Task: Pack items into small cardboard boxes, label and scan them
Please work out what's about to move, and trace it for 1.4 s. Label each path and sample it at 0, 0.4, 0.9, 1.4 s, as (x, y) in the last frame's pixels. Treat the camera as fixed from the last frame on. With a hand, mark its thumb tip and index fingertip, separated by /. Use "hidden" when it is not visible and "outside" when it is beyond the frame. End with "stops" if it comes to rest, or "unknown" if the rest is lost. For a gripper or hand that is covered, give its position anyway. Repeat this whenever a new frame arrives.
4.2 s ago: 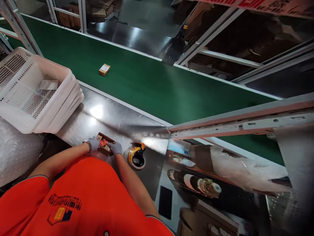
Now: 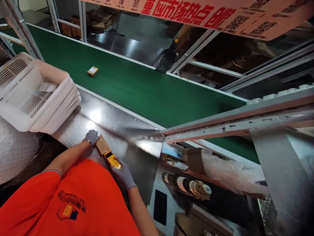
small cardboard box: (102, 146) (100, 141) (96, 141) (92, 141)
yellow tape dispenser: hidden (115, 159) (106, 147) (101, 149)
left hand: (99, 138)/(97, 135) (105, 155)/(115, 148) (98, 149)/(102, 142) (86, 146)/(92, 133)

